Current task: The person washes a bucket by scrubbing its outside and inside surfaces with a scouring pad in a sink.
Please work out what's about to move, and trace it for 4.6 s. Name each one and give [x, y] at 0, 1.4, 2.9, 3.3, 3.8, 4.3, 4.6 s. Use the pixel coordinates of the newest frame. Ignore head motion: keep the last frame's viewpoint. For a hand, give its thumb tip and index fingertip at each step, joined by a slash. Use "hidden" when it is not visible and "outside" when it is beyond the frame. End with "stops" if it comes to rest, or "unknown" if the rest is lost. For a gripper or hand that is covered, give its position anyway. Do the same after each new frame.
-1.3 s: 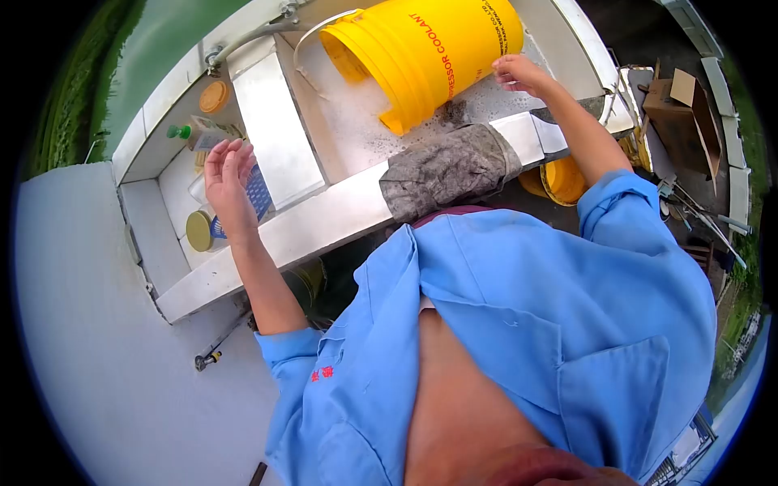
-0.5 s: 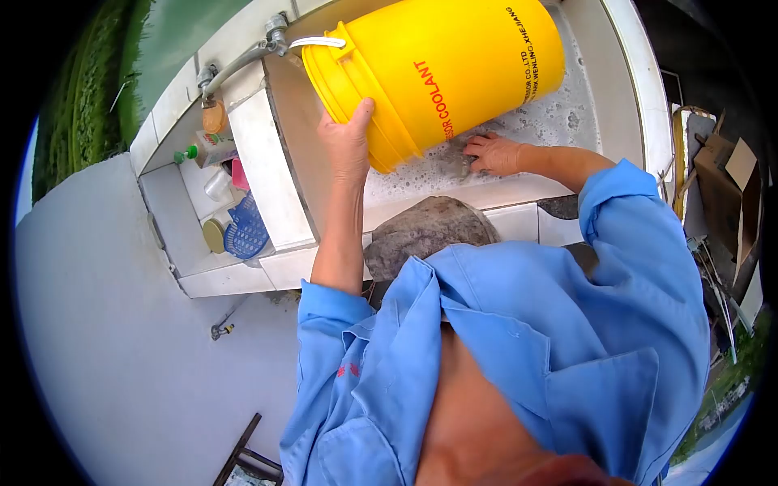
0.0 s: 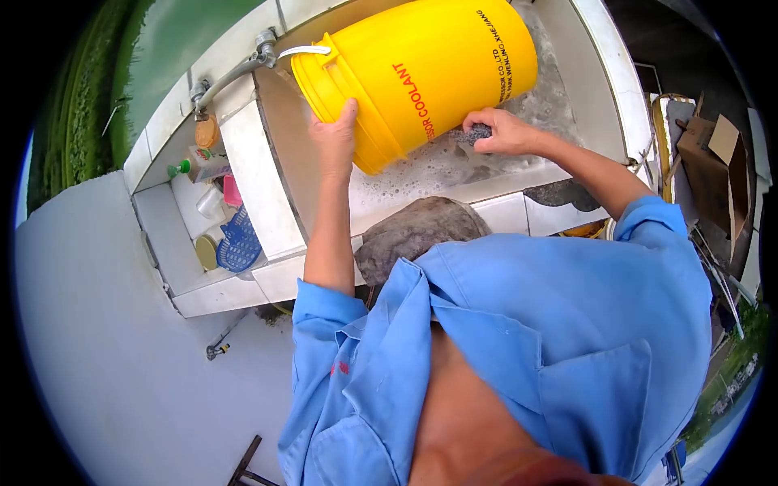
yellow plastic bucket: [419, 75] [425, 86] [444, 80] [447, 74] [446, 77] [441, 82] [443, 74]
gray steel wool scouring pad: [479, 134] [424, 4] [395, 90] [366, 87] [392, 66] [398, 73] [509, 131]
left hand: [354, 95]/[339, 85] [379, 123]/[364, 111] [340, 79]/[342, 86] [334, 63]/[335, 70] [356, 91]/[354, 94] [347, 79]/[348, 88] [361, 79]/[357, 85]
right hand: [480, 143]/[469, 124] [418, 30]/[412, 3] [395, 89]/[400, 76] [373, 103]/[373, 88] [389, 72]/[391, 63] [401, 93]/[404, 84] [519, 143]/[513, 134]

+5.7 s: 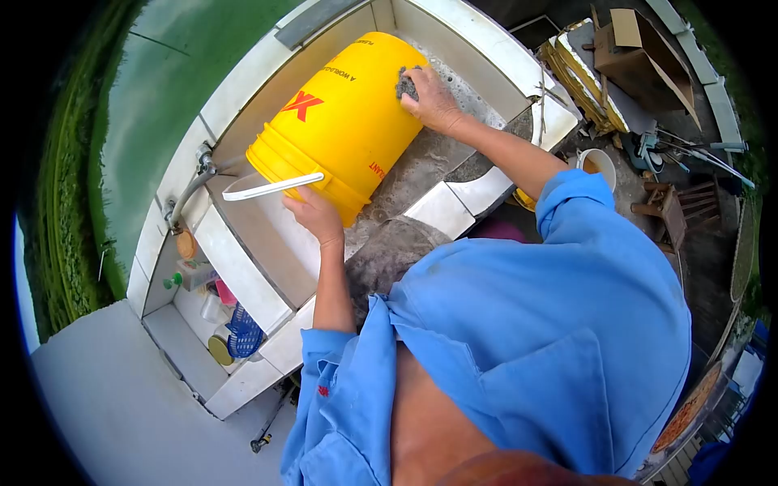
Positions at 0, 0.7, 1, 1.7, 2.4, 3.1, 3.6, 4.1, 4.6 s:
yellow plastic bucket: [340, 122] [362, 135] [336, 143] [330, 138] [314, 128] [323, 139] [322, 149] [327, 145] [325, 138]
gray steel wool scouring pad: [406, 85] [413, 55] [412, 93] [331, 48] [347, 46] [363, 48] [307, 110] [388, 62] [368, 124]
left hand: [299, 180]/[292, 183] [252, 209]/[252, 204] [254, 162]/[232, 179] [291, 184]/[268, 188] [243, 154]/[241, 159] [305, 195]/[277, 198] [292, 190]/[274, 197] [296, 183]/[270, 189] [290, 177]/[264, 181]
right hand: [403, 92]/[405, 70] [408, 65]/[415, 51] [413, 105]/[409, 83] [329, 52]/[332, 53] [340, 45]/[342, 42] [354, 41]/[356, 39] [301, 105]/[300, 97] [383, 63]/[385, 53] [367, 129]/[368, 117]

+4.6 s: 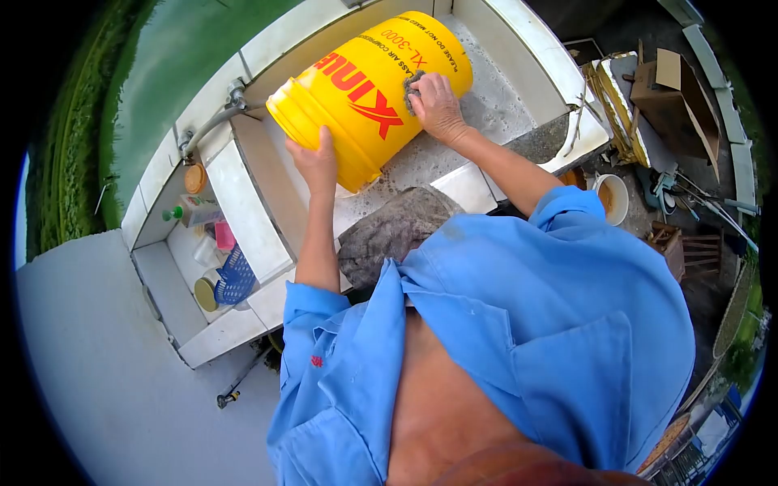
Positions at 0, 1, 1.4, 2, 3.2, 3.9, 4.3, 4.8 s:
yellow plastic bucket: [367, 95] [376, 107] [382, 99] [360, 92] [377, 95] [372, 98] [381, 110] [343, 96]
gray steel wool scouring pad: [413, 91] [425, 39] [345, 126] [306, 82] [438, 28] [411, 16] [439, 67] [491, 85]
left hand: [325, 124]/[296, 124] [336, 147]/[313, 146] [311, 98]/[295, 105] [306, 108]/[289, 120] [336, 134]/[313, 143] [346, 147]/[321, 159] [309, 117]/[292, 130] [286, 124]/[274, 142]
right hand: [411, 95]/[415, 84] [424, 35]/[427, 29] [356, 138]/[352, 128] [311, 87]/[310, 81] [443, 22]/[439, 20] [408, 6]/[410, 9] [442, 70]/[441, 63] [483, 87]/[485, 82]

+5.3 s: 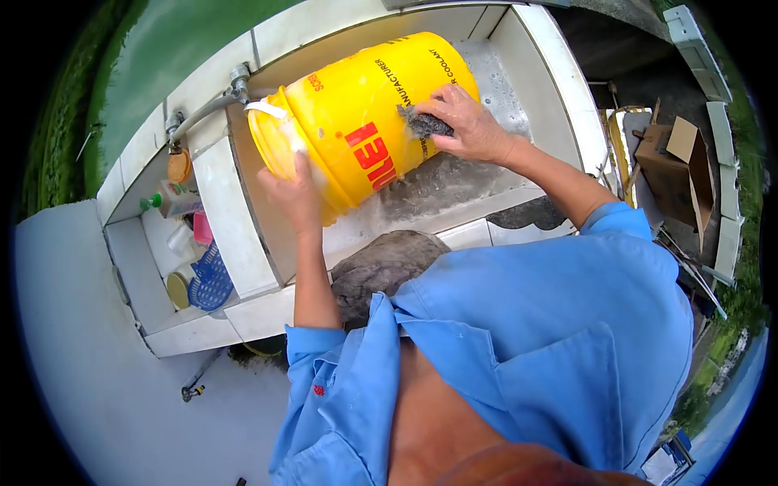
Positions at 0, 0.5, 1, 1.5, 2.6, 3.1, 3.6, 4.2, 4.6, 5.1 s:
yellow plastic bucket: [362, 119] [363, 125] [375, 133] [381, 138] [375, 141] [375, 136] [391, 137] [388, 147] [362, 118] [358, 118]
gray steel wool scouring pad: [425, 123] [441, 71] [480, 157] [356, 156] [295, 100] [400, 144] [483, 66] [504, 118] [504, 106] [437, 145]
left hand: [300, 147]/[282, 160] [305, 153]/[285, 163] [330, 190]/[304, 193] [311, 143]/[287, 154] [364, 196]/[331, 204] [357, 199]/[323, 200] [378, 217]/[342, 218] [294, 136]/[300, 138] [266, 138]/[272, 133] [263, 135]/[264, 136]
right hand: [436, 134]/[420, 108] [440, 79]/[440, 57] [477, 153]/[475, 137] [382, 164]/[365, 155] [294, 98]/[292, 97] [410, 151]/[401, 141] [483, 57]/[480, 50] [505, 102]/[498, 99] [500, 105]/[498, 95] [452, 164]/[437, 145]

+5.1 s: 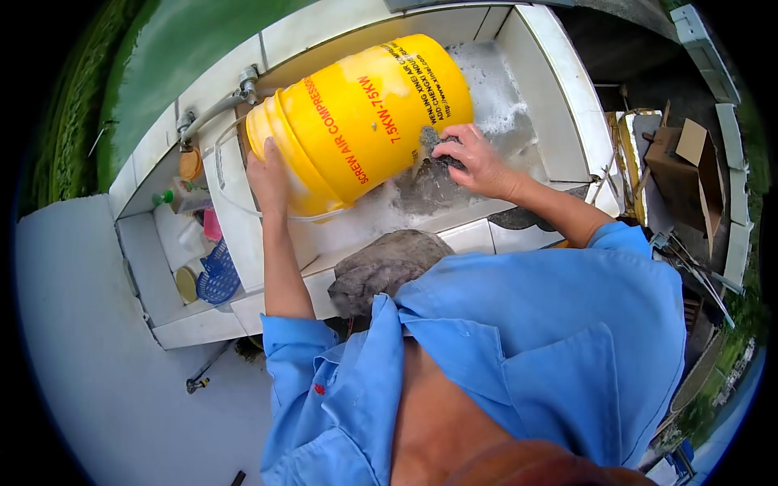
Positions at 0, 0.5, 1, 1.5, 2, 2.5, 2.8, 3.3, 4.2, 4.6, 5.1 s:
yellow plastic bucket: [361, 119] [370, 146] [389, 161] [389, 148] [386, 141] [381, 140] [381, 148] [377, 149] [384, 147] [384, 135] [386, 133]
gray steel wool scouring pad: [438, 146] [426, 57] [472, 136] [478, 64] [518, 122] [364, 125] [421, 82] [305, 93] [363, 117] [342, 151] [509, 115]
left hand: [269, 136]/[270, 136] [295, 202]/[295, 200] [297, 200]/[300, 202] [308, 204]/[310, 201] [304, 186]/[309, 190] [308, 184]/[313, 189] [315, 191]/[316, 196] [320, 191]/[320, 194] [319, 192]/[317, 192] [309, 174]/[310, 176] [319, 184]/[318, 174]
right hand: [453, 164]/[437, 145] [414, 51]/[411, 53] [483, 151]/[470, 137] [471, 63]/[471, 57] [515, 129]/[511, 118] [368, 141]/[361, 126] [407, 94]/[404, 81] [301, 95]/[305, 87] [369, 106]/[363, 92] [355, 176]/[345, 174] [502, 108]/[503, 102]

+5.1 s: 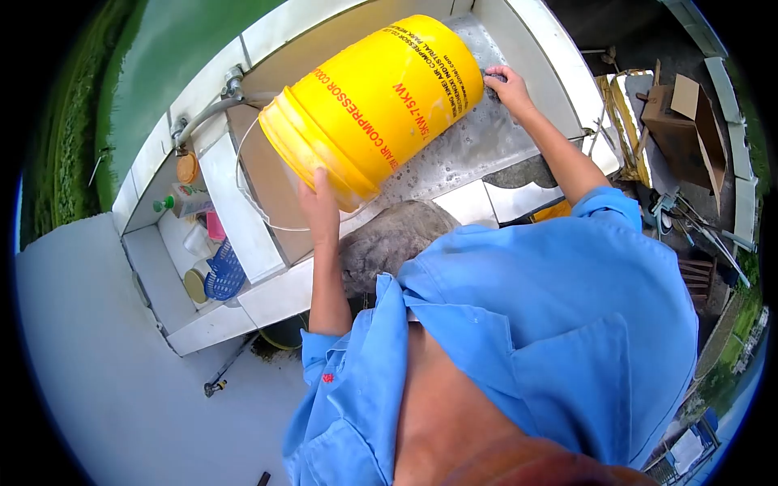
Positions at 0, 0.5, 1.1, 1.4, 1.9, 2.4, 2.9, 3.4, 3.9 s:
yellow plastic bucket: [371, 107] [369, 92] [363, 92] [365, 99] [363, 86] [366, 81] [359, 80] [364, 83] [368, 97]
gray steel wool scouring pad: [494, 80] [494, 74] [439, 96] [411, 13] [463, 98] [465, 127] [453, 45] [476, 121] [391, 97]
left hand: [309, 163]/[309, 154] [274, 104]/[281, 100] [283, 129]/[287, 129] [300, 146]/[301, 138] [271, 111]/[283, 111] [273, 111]/[280, 115] [268, 104]/[276, 108] [276, 116]/[281, 119] [317, 159]/[315, 152]
right hand: [485, 73]/[486, 68] [490, 78]/[489, 73] [450, 118]/[437, 104] [414, 10]/[402, 0] [474, 107]/[466, 107] [466, 133]/[461, 126] [448, 46]/[455, 33] [482, 133]/[473, 122] [398, 94]/[390, 85]

